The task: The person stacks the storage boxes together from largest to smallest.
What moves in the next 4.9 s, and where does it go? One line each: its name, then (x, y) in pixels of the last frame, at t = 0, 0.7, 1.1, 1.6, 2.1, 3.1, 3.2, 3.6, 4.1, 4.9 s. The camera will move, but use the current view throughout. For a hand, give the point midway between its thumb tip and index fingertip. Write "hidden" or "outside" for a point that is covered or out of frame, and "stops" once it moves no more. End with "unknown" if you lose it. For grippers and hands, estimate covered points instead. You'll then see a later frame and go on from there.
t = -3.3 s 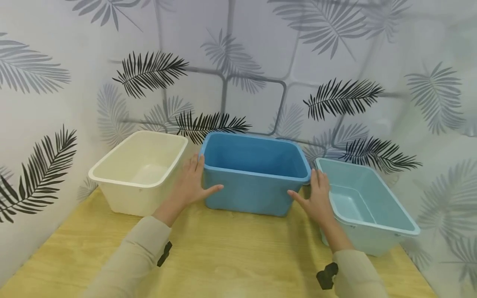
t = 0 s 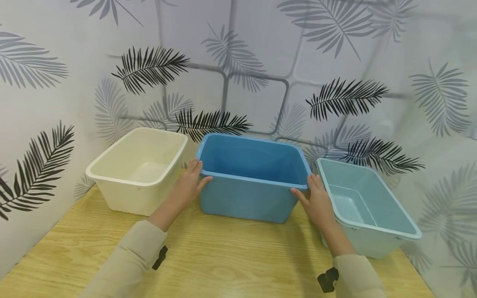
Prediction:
large blue storage box: (251, 178) (250, 180) (249, 182) (249, 185) (247, 186) (246, 190) (246, 190) (245, 191) (244, 194) (243, 196)
left hand: (210, 168) (209, 171) (208, 172) (206, 175) (204, 178) (201, 181) (201, 182) unknown
right hand: (297, 180) (297, 183) (296, 185) (296, 188) (295, 190) (296, 194) (295, 194) (295, 196) (295, 198) (295, 201)

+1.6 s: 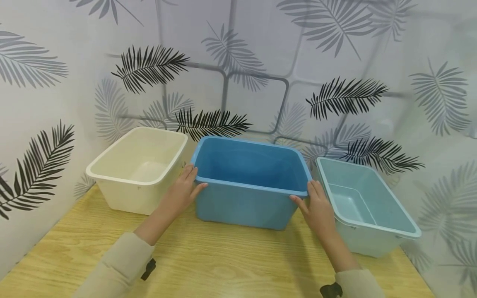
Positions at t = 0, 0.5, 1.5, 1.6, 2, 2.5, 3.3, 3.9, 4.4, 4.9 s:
large blue storage box: (249, 184) (247, 185) (246, 189) (246, 189) (245, 190) (244, 193) stops
right hand: (296, 187) (295, 189) (296, 193) (295, 193) (295, 195) (295, 197) (295, 200) (296, 202) (298, 201) (317, 204)

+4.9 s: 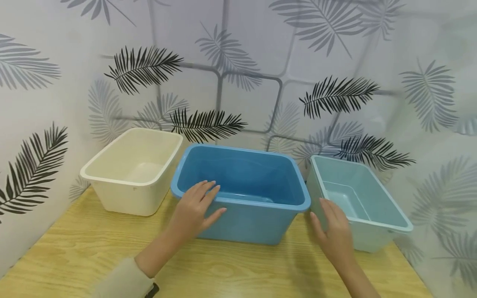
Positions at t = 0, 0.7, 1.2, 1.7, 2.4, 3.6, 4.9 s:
left hand: (225, 193) (288, 216) (318, 229) (319, 216) (324, 218) (328, 220) (323, 215)
right hand: (311, 201) (332, 213) (334, 217) (329, 215) (327, 217) (336, 222) (338, 223)

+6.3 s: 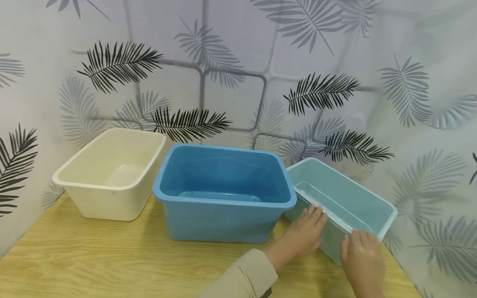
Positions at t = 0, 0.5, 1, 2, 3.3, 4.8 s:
pale teal storage box: (337, 209) (337, 210) (338, 210) (341, 212) (343, 214) (346, 222)
left hand: (317, 220) (322, 223) (310, 214) (320, 222) (316, 222) (321, 227)
right hand: (342, 227) (351, 229) (342, 227) (359, 228) (356, 227) (365, 236)

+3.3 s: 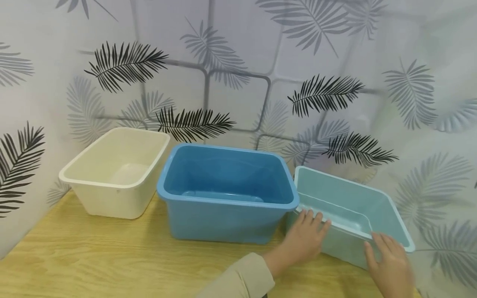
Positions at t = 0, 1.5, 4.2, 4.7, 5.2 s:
pale teal storage box: (347, 216) (349, 224) (392, 198) (384, 189) (354, 179)
left hand: (319, 224) (324, 229) (337, 195) (333, 187) (310, 178)
right hand: (359, 229) (368, 238) unknown

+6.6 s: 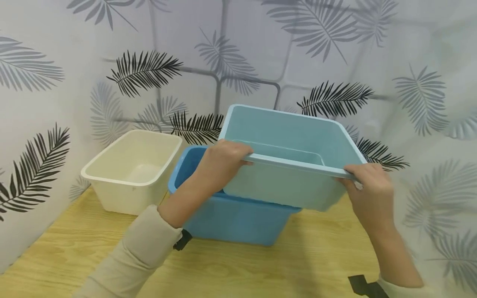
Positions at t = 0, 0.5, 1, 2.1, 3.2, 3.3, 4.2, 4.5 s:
pale teal storage box: (287, 158) (262, 151) (251, 155) (242, 169) (238, 177) (238, 176) (235, 179) (236, 179)
left hand: (252, 161) (228, 155) (217, 159) (212, 178) (208, 185) (208, 186) (208, 194) (208, 195)
right hand: (333, 170) (306, 163) (293, 168) (279, 187) (277, 194) (276, 195) (271, 198) (271, 199)

